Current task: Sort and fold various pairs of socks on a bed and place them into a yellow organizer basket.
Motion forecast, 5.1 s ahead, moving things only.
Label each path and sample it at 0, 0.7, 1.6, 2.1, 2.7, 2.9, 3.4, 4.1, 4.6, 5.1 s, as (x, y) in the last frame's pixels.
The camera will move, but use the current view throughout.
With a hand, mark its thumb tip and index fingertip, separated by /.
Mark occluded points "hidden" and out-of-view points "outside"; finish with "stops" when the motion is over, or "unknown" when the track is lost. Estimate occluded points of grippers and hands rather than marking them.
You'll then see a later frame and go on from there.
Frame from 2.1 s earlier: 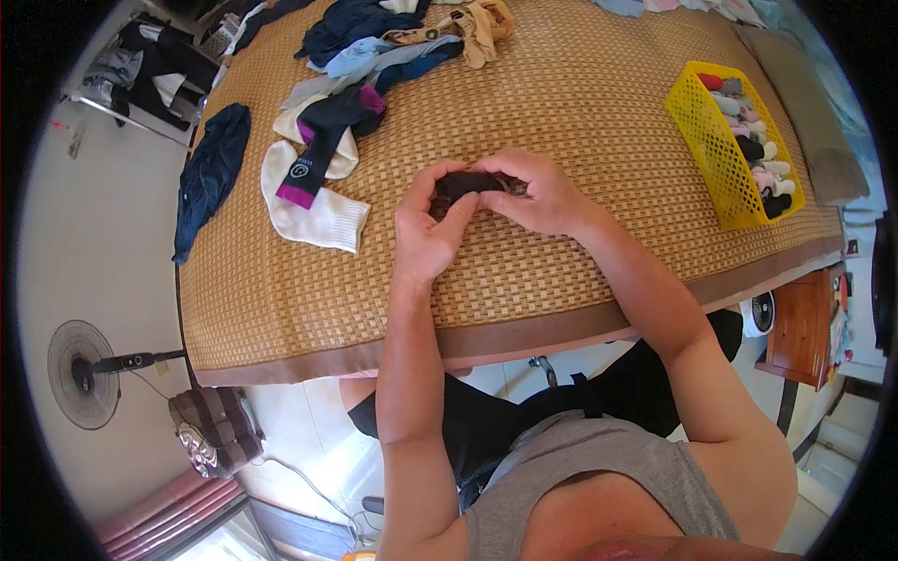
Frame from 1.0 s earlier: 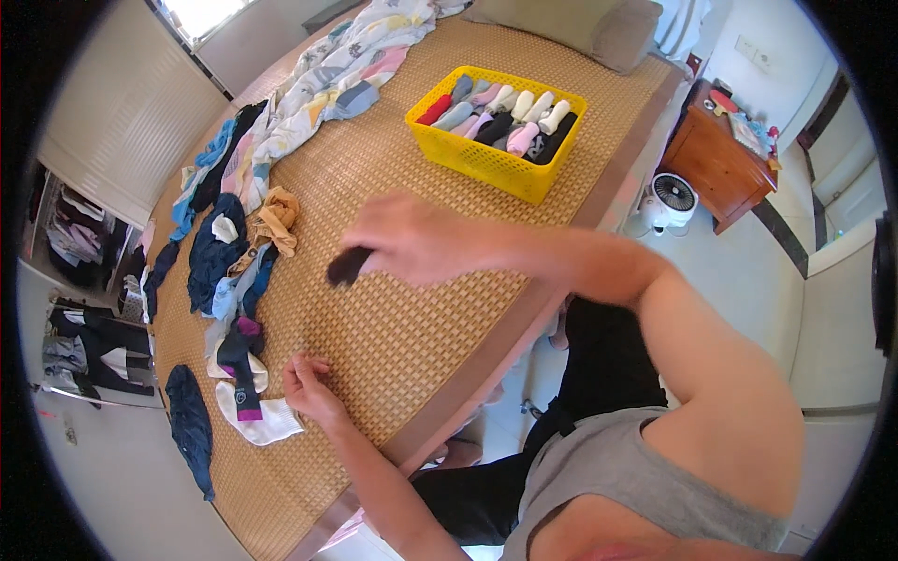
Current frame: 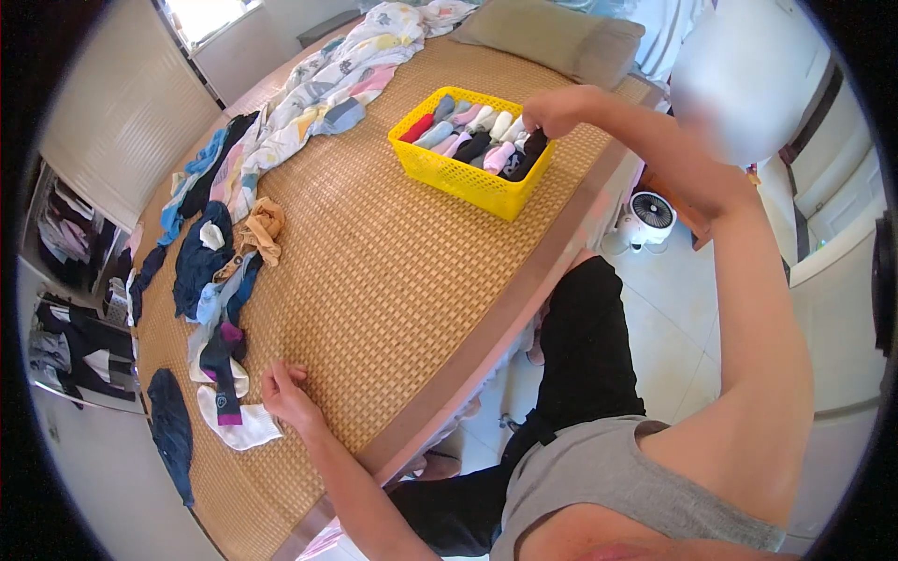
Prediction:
black and purple sock: (222, 365) (222, 365) (303, 304) (362, 302) (380, 316) (372, 316) (371, 310) (363, 295) stops
left hand: (274, 360)/(289, 371) (283, 353)/(294, 355) (278, 357)/(259, 356) (346, 362)/(331, 341) (376, 369)/(366, 345) (375, 344)/(365, 323) (363, 363)/(349, 332) (373, 341)/(355, 329) (361, 333)/(355, 340) (356, 334)/(353, 343)
right hand: (551, 130)/(544, 133) (388, 229)/(390, 225) (350, 282)/(333, 272) (418, 287)/(407, 291) (394, 264)/(383, 259) (373, 284)/(359, 268) (377, 280)/(360, 259) (385, 281)/(384, 282) (366, 279)/(362, 257) (357, 281)/(351, 255)

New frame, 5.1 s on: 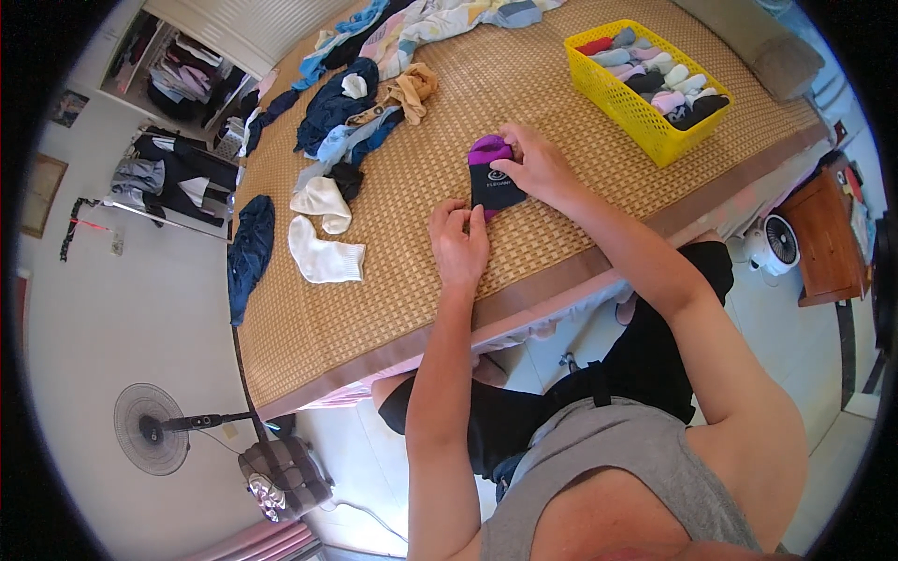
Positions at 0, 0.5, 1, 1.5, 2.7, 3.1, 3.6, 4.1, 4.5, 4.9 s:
black and purple sock: (492, 177) (487, 179) (481, 183) (478, 184) (472, 176) (473, 174) stops
left hand: (479, 209)/(472, 217) (478, 218)/(468, 221) (478, 230)/(477, 212) (476, 215)/(464, 214) (474, 201)/(465, 196) (478, 205)/(470, 195) (471, 192)/(462, 191) (473, 191)/(465, 180) (472, 183)/(464, 178) (470, 177)/(460, 179)
right hand: (498, 161)/(501, 136) (506, 210)/(505, 203) (504, 204)/(501, 202) (508, 213)/(504, 210) (486, 193)/(487, 186) (490, 191)/(492, 183) (490, 188)/(489, 181) (488, 176)/(489, 165) (490, 183)/(486, 171) (487, 176)/(486, 168)

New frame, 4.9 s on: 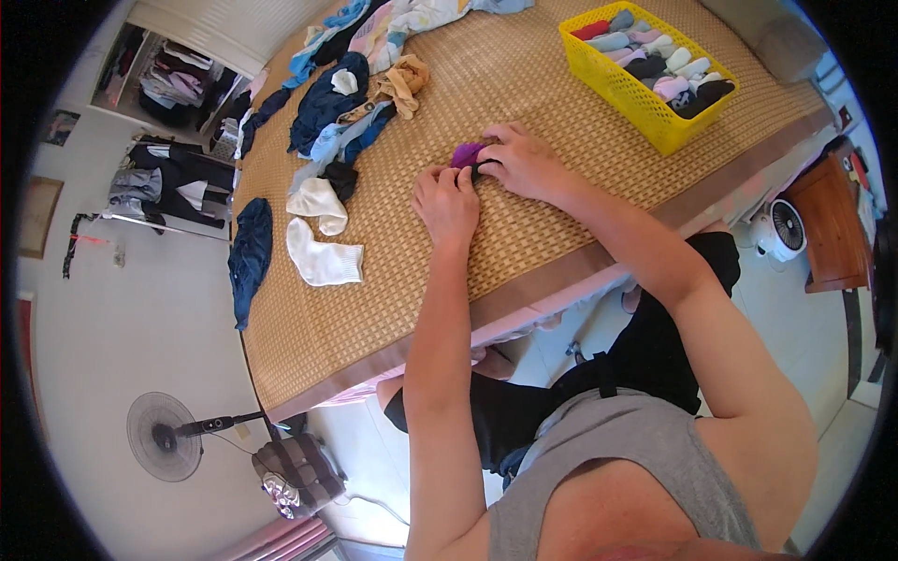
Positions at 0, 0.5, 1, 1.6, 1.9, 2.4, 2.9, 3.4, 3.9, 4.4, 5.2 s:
black and purple sock: (471, 160) (483, 192) (487, 189) (496, 182) (493, 183) (497, 183) (495, 190) (492, 192) (487, 196) stops
left hand: (467, 170)/(457, 172) (480, 203)/(468, 204) (486, 205)/(477, 196) (489, 181)/(480, 179) (483, 182)/(479, 179) (490, 190)/(491, 185) (482, 191)/(484, 185) (483, 198)/(484, 190) (478, 198)/(477, 195) stops
right hand: (484, 169)/(483, 160) (499, 202)/(497, 192) (498, 195)/(497, 184) (502, 191)/(500, 181) (501, 189)/(499, 178) (500, 185)/(502, 176) (497, 192)/(490, 182) (500, 193)/(495, 186) stops

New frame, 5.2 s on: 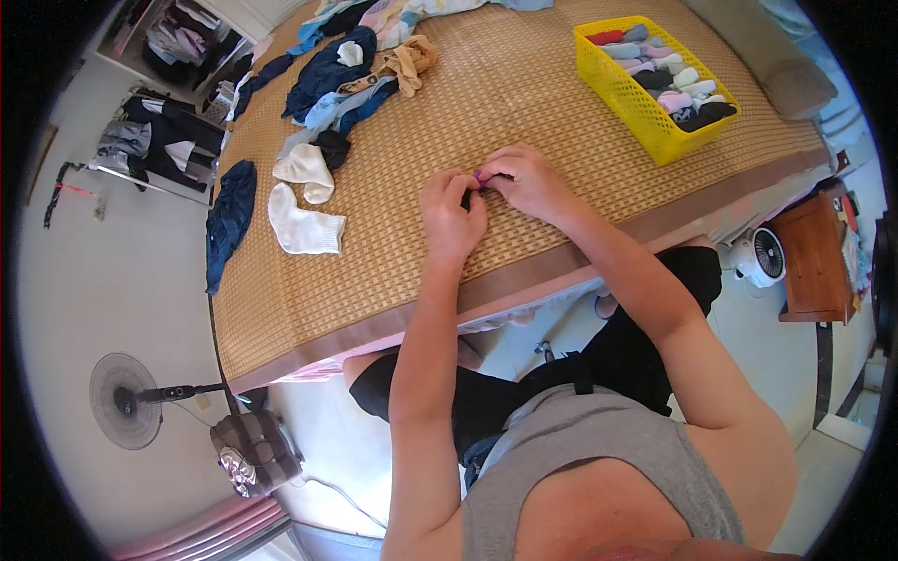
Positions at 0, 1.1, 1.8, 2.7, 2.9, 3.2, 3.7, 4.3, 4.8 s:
black and purple sock: (477, 182) (462, 180) (491, 152) (597, 43) (601, 42) (603, 40) stops
left hand: (474, 187)/(473, 183) (457, 188)/(452, 175) (458, 186)/(445, 176) (446, 188)/(442, 183) (452, 186)/(447, 180) (449, 186)/(445, 181) (456, 183)/(453, 178) (467, 182)/(463, 175) (474, 179)/(463, 164)
right hand: (490, 182)/(484, 176) (477, 189)/(472, 177) (506, 154)/(507, 146) (608, 48)/(595, 39) (610, 45)/(598, 36) (613, 45)/(598, 36) (544, 36)/(538, 32) (373, 163)/(348, 158) (361, 188)/(327, 190)

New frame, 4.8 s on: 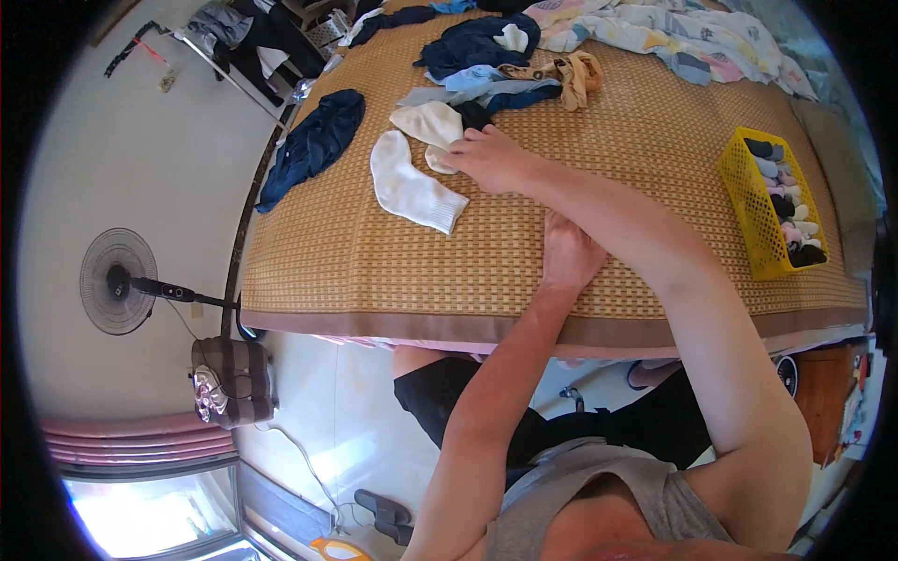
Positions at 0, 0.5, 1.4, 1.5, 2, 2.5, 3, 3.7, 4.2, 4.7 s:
cream sock: (436, 129) (434, 133) (612, 187) (613, 186) (620, 232) (625, 258) (631, 261) (626, 258) (622, 266) (610, 313)
left hand: (601, 220)/(598, 202) (599, 221)/(594, 203) (572, 214)/(571, 195) (568, 215)/(567, 192) (586, 247)/(594, 205) (590, 227)/(563, 200) (606, 252)/(597, 237) (620, 299)/(612, 295) (630, 293)/(618, 290) (617, 345)/(603, 354)
right hand: (476, 175)/(439, 161) (469, 184)/(449, 173) (659, 205)/(658, 185) (657, 212)/(657, 191) (640, 286)/(633, 284) (670, 293)/(674, 283) (680, 297)/(682, 277) (644, 294)/(648, 290) (635, 293)/(623, 292) (616, 339)/(604, 347)

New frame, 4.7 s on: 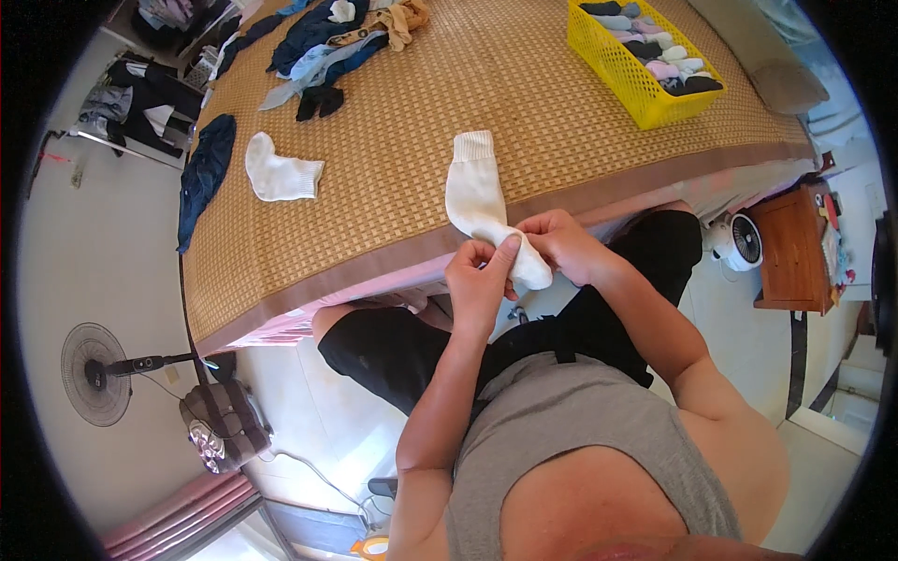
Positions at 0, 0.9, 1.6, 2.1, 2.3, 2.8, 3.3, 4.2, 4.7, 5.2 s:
cream sock: (483, 208) (484, 224) (485, 231) (482, 229) (478, 226) (502, 261) (505, 277) (450, 130) (449, 150) (442, 144)
left hand: (510, 238)/(503, 253) (467, 267)/(474, 262) (488, 270)/(494, 263) (502, 282)/(502, 270) (494, 280)/(494, 267) (523, 322)/(523, 302) (486, 273)/(493, 268) (440, 169)/(443, 146) (443, 176)/(438, 162) (451, 158)/(428, 136)
right hand: (509, 234)/(503, 246) (533, 249)/(532, 254) (516, 274)/(516, 271) (514, 288)/(516, 280) (519, 289)/(518, 278) (520, 252)/(512, 253) (519, 257)/(506, 259) (493, 108)/(470, 100) (408, 131)/(398, 92) (419, 113)/(406, 91)

